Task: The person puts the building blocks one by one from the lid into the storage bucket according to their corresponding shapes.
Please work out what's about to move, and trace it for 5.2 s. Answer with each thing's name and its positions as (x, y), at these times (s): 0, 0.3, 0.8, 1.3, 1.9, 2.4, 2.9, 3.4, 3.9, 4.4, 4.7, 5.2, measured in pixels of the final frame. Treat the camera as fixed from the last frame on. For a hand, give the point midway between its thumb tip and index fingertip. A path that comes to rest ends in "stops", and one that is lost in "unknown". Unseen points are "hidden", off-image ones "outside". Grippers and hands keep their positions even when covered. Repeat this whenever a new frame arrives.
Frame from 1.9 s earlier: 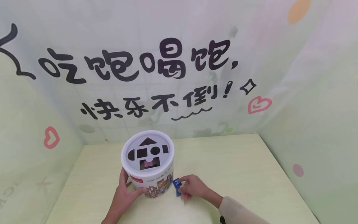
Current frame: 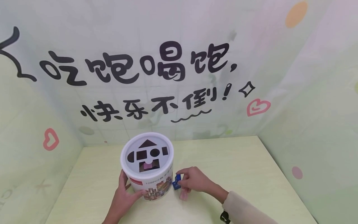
small blue rectangular block: (178, 178) (177, 174) (176, 167) (177, 162) (175, 151) (168, 147) (166, 149) (165, 150) hidden hidden hidden hidden
right hand: (172, 179) (172, 174) (171, 166) (171, 160) (169, 151) (163, 146) (160, 148) (160, 148) (164, 146) (171, 148) (173, 156) (174, 166)

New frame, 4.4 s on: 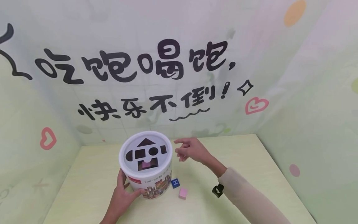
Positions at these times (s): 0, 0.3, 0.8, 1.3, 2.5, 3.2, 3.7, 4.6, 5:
blue cube with letter H: (175, 183) (175, 183) (175, 183) (175, 183) (176, 182) (175, 173) (175, 166) (176, 158) (177, 153)
right hand: (169, 147) (171, 154) (173, 165) (172, 175) (171, 182) (170, 174) (170, 168) (171, 159) (172, 155)

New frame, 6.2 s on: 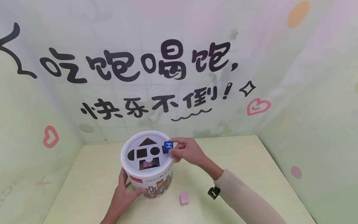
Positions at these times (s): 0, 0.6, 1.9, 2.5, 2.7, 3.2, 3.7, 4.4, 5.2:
blue cube with letter H: (168, 146) (160, 145) (142, 150) hidden hidden hidden hidden hidden hidden
right hand: (164, 147) (155, 147) (138, 151) (137, 150) (137, 150) (139, 147) (149, 147) (163, 148) (173, 161)

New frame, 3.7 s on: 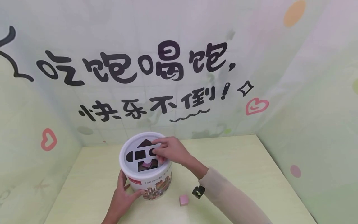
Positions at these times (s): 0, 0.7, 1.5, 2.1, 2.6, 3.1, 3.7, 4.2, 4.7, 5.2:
pink cube block: (183, 200) (183, 200) (183, 200) (183, 200) (183, 200) (183, 200) (183, 199) (183, 199) (182, 192) (182, 177)
right hand: (147, 148) (161, 150) (171, 162) (173, 177) (175, 189) (178, 195) (178, 199) (177, 200) (175, 193) (175, 179)

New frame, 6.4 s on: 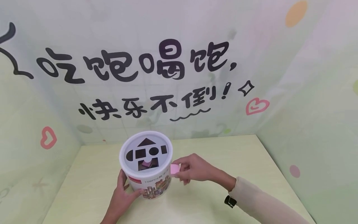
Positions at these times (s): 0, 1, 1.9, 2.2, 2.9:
pink cube block: (175, 169) (169, 159) (153, 151) (149, 151) (140, 150)
right hand: (166, 173) (161, 161) (145, 156) (141, 155) (133, 154)

